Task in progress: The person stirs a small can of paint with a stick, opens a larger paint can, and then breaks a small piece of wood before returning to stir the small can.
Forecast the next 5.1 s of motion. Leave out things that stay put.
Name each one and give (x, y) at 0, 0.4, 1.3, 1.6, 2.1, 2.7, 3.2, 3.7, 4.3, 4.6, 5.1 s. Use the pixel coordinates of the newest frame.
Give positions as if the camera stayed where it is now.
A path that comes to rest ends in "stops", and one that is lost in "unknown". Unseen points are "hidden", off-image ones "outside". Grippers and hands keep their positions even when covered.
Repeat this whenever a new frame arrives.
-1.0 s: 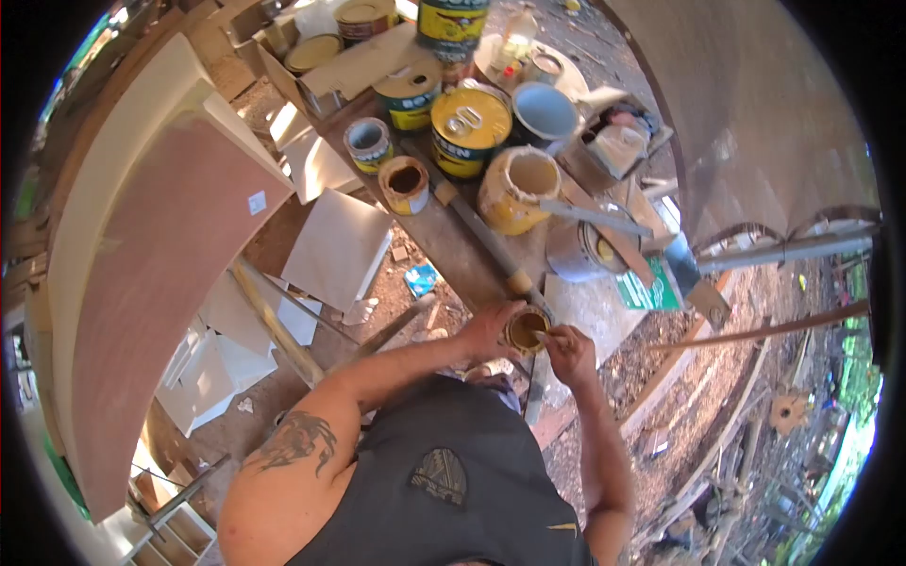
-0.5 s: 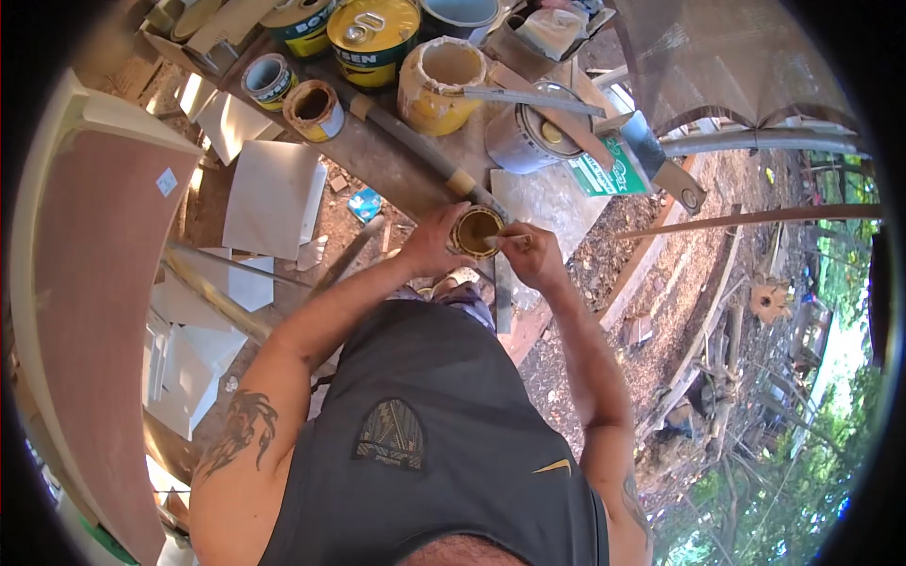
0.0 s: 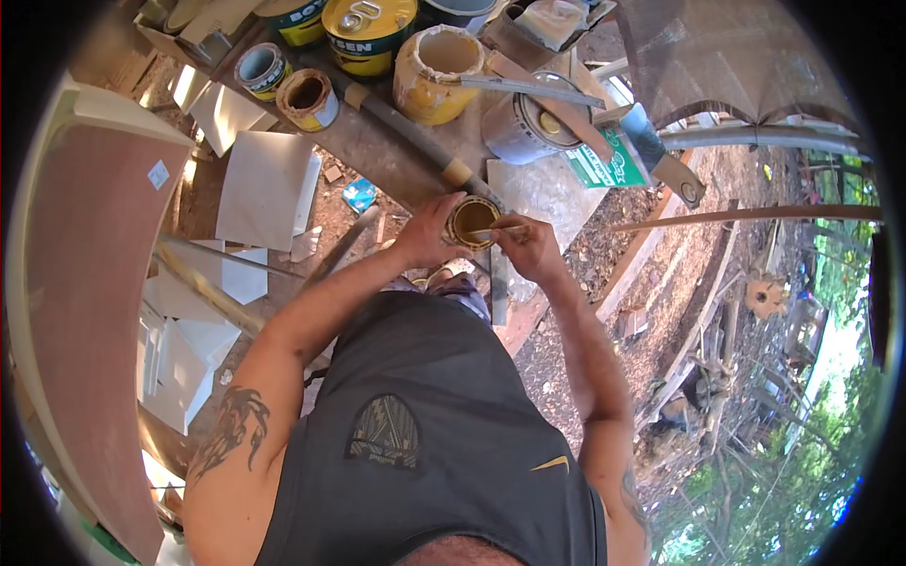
thin wooden stirring stick: (497, 232) (507, 223) (496, 225) (499, 213) (497, 214) (502, 229) (497, 232) (503, 225) (497, 218) (507, 218) (494, 224)

